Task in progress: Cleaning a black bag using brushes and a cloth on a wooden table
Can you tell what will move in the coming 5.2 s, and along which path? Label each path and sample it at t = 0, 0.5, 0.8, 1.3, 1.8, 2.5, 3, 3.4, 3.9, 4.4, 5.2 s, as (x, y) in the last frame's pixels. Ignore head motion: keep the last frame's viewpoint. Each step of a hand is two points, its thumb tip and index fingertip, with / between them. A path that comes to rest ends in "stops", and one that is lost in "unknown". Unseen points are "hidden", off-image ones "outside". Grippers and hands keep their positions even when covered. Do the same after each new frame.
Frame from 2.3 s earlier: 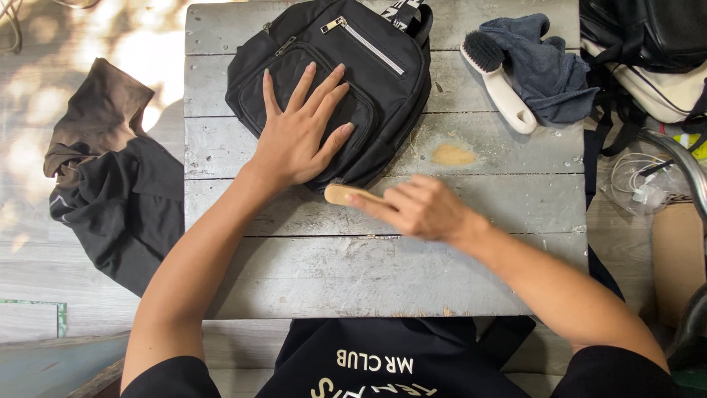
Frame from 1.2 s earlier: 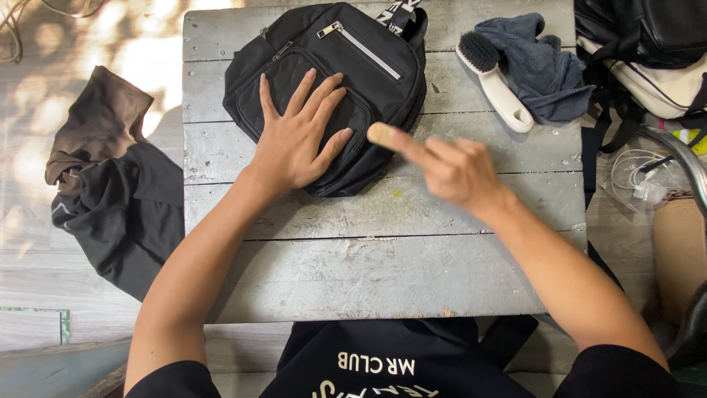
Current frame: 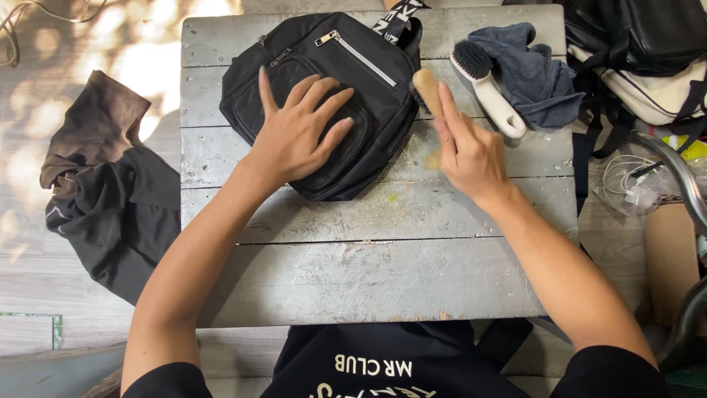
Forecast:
black quilted backpack: (323, 105) (328, 130) (322, 134) (320, 135) (320, 135) (321, 135) (321, 137) (323, 134) (325, 140) (350, 177) (348, 180)
wooden brush: (435, 104) (397, 159) (407, 140) (401, 145) (388, 160) (382, 163) (391, 156) (380, 170) (417, 126) (391, 163) (368, 104)
left hand: (350, 122)/(352, 92) (369, 179)/(367, 142) (377, 189)/(341, 100) (378, 191)/(342, 101) (379, 191)/(341, 100) (380, 190)/(342, 100) (379, 194)/(343, 101) (353, 143)/(340, 94) (350, 144)/(305, 83) (357, 172)/(322, 124) (317, 120)/(304, 135)
right hand: (439, 121)/(445, 90) (406, 173)/(397, 150) (414, 155)/(402, 128) (413, 158)/(393, 129) (387, 168)/(374, 132) (390, 181)/(374, 150) (398, 177)/(389, 134) (389, 193)/(378, 155) (423, 145)/(417, 112) (401, 180)/(383, 156) (380, 118)/(365, 87)

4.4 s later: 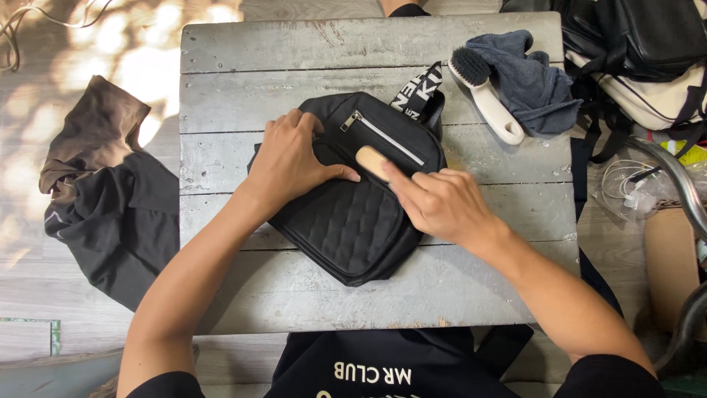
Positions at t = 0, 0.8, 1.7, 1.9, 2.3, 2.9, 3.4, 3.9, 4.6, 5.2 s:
wooden brush: (389, 172) (366, 114) (354, 107) (352, 129) (392, 139) (387, 140) (365, 105) (347, 113) (312, 143) (356, 122)
left hand: (355, 181)/(319, 133) (315, 129)/(302, 144) (325, 168)/(322, 159) (357, 185)/(360, 179) (357, 188)/(360, 187) (370, 194)/(364, 192) (369, 198)/(361, 197) (370, 197)/(362, 197) (366, 198)/(358, 199) (366, 195)/(362, 194)
right hand: (398, 189)/(381, 165) (377, 128)/(363, 97) (361, 119)/(351, 94) (365, 138)/(343, 113) (401, 159)/(385, 125) (400, 158)/(387, 130) (376, 122)/(363, 91) (353, 123)/(349, 98) (324, 153)/(305, 128) (363, 131)/(360, 106)

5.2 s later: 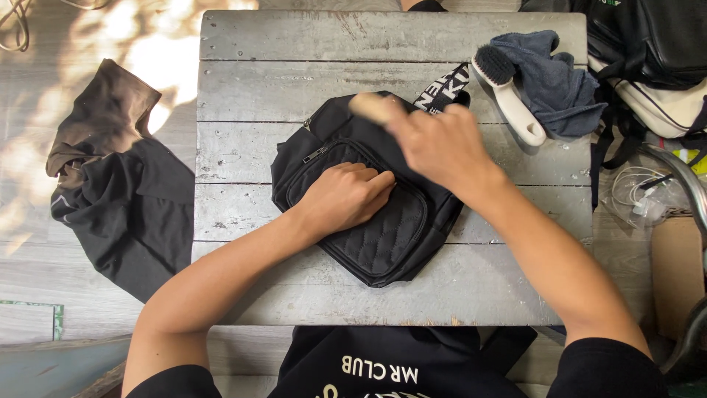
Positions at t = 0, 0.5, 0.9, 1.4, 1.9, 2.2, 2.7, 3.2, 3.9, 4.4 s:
black quilted backpack: (369, 187) (375, 186) (373, 186) (371, 188) (371, 188) (372, 189) (330, 123) (355, 132) (360, 134) (365, 158)
wooden brush: (384, 114) (472, 117) (426, 137) (402, 111) (421, 99) (468, 107) (514, 85) (437, 140) (464, 115) (399, 195)
left hand: (388, 190)/(383, 188) (413, 191)/(405, 179) (407, 185)/(406, 183) (406, 183)/(402, 183) (402, 180)/(403, 185) (392, 176)/(389, 173) (316, 105)/(306, 107) (348, 136)/(337, 128) (349, 109)/(335, 115) (355, 124)/(342, 129)
right hand: (392, 124)/(389, 98) (480, 139)/(484, 113) (436, 147)/(430, 129) (414, 125)/(403, 101) (431, 115)/(420, 86) (477, 134)/(480, 103) (522, 112)/(532, 84) (453, 161)/(450, 142) (473, 139)/(467, 117) (412, 210)/(410, 206)

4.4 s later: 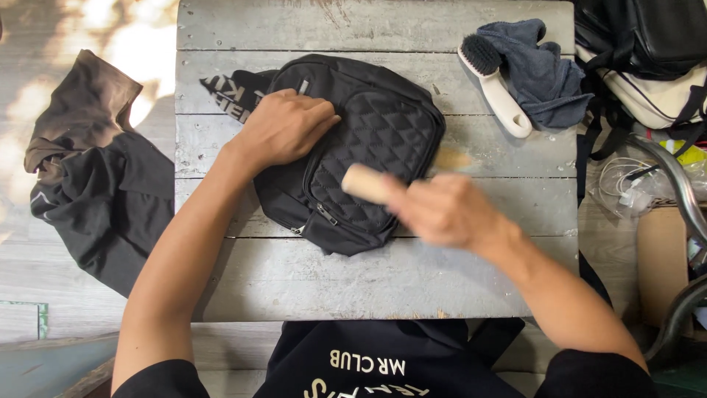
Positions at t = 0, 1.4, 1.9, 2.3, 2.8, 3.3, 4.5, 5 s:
black quilted backpack: (346, 151) (350, 162) (355, 162) stops
wooden brush: (380, 189) (403, 127) (482, 99) (455, 114) (452, 121) stops
white brush with grey grip: (495, 87) (495, 87) (495, 87) (495, 87) (484, 85) (495, 79) (373, 203) (369, 173)
left hand: (335, 117)/(322, 122) (321, 109)/(332, 101) (329, 106)/(335, 100) (329, 106)/(336, 99) (343, 113)/(340, 101) (341, 114)/(340, 101) (338, 106)/(339, 99) (338, 108)/(339, 99)
right hand: (393, 204)/(391, 200) (413, 146)/(406, 118) (483, 117)/(483, 94) (463, 125)/(468, 100) (481, 106)/(499, 94) (495, 102)/(508, 89) (387, 221)/(367, 193) (380, 192)/(361, 162)

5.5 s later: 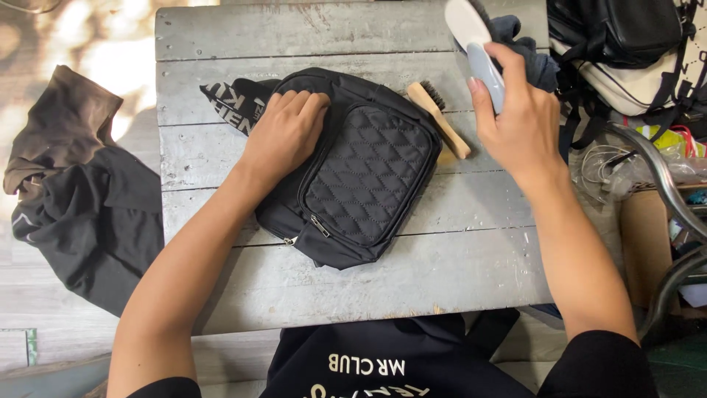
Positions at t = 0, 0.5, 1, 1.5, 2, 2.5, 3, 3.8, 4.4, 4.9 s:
white brush with grey grip: (478, 55) (454, 93) stops
blue-grey cloth: (528, 57) (528, 57) (484, 56) (331, 217) (330, 183) (352, 123) (358, 107) (358, 115) (343, 215) (379, 230)
left hand: (322, 110)/(322, 107) (324, 111)/(322, 108) (341, 127)/(317, 134) (336, 125)/(318, 133) (334, 124)/(318, 130) (334, 125)/(318, 128) (334, 119)/(318, 126) stops
right hand: (477, 81)/(490, 50) (492, 69)/(511, 41) (508, 76)/(511, 54) (347, 242)/(338, 236) (340, 175)/(336, 177) (357, 121)/(359, 127) (346, 126)/(355, 127) (363, 119)/(368, 125) (367, 218)/(356, 224) (412, 227)/(386, 233)

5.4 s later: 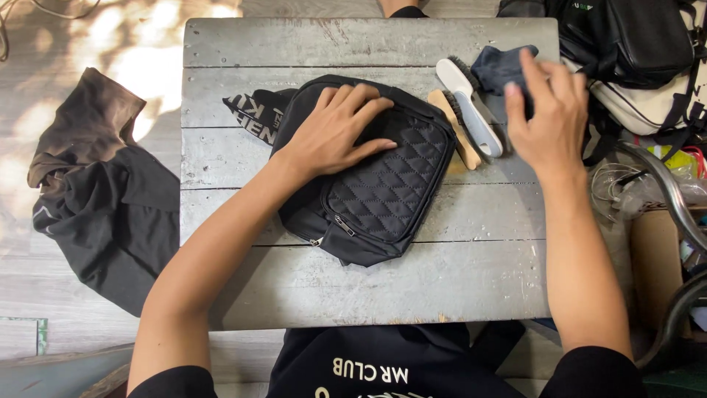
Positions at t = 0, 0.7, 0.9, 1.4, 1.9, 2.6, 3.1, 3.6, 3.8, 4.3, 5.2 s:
black quilted backpack: (362, 167) (329, 129) (328, 124) (332, 127) (329, 120) stops
wooden brush: (454, 128) (460, 123) (452, 122) (450, 111) (397, 180) (428, 139) (396, 172) (400, 168) (418, 149) (407, 169) (426, 142)
blue-grey cloth: (508, 75) (522, 95) stops
left hand: (394, 143)/(389, 104) (302, 68)/(287, 71) (286, 71)/(276, 72) (334, 129)/(318, 94) (381, 202)/(376, 119) (377, 202)/(376, 121) (386, 203)/(374, 122) (388, 201)/(376, 122) (389, 201)/(377, 123) (390, 186)/(379, 122) (359, 169)/(373, 143)
right hand: (511, 85)/(525, 50) (453, 129)/(488, 140) (444, 139)/(482, 152) (474, 128)/(480, 129) (403, 192)/(400, 168) (436, 153)/(427, 132) (404, 187)/(395, 167) (417, 173)/(397, 161) (430, 159)/(414, 141) (424, 169)/(394, 160) (430, 162)/(419, 133)

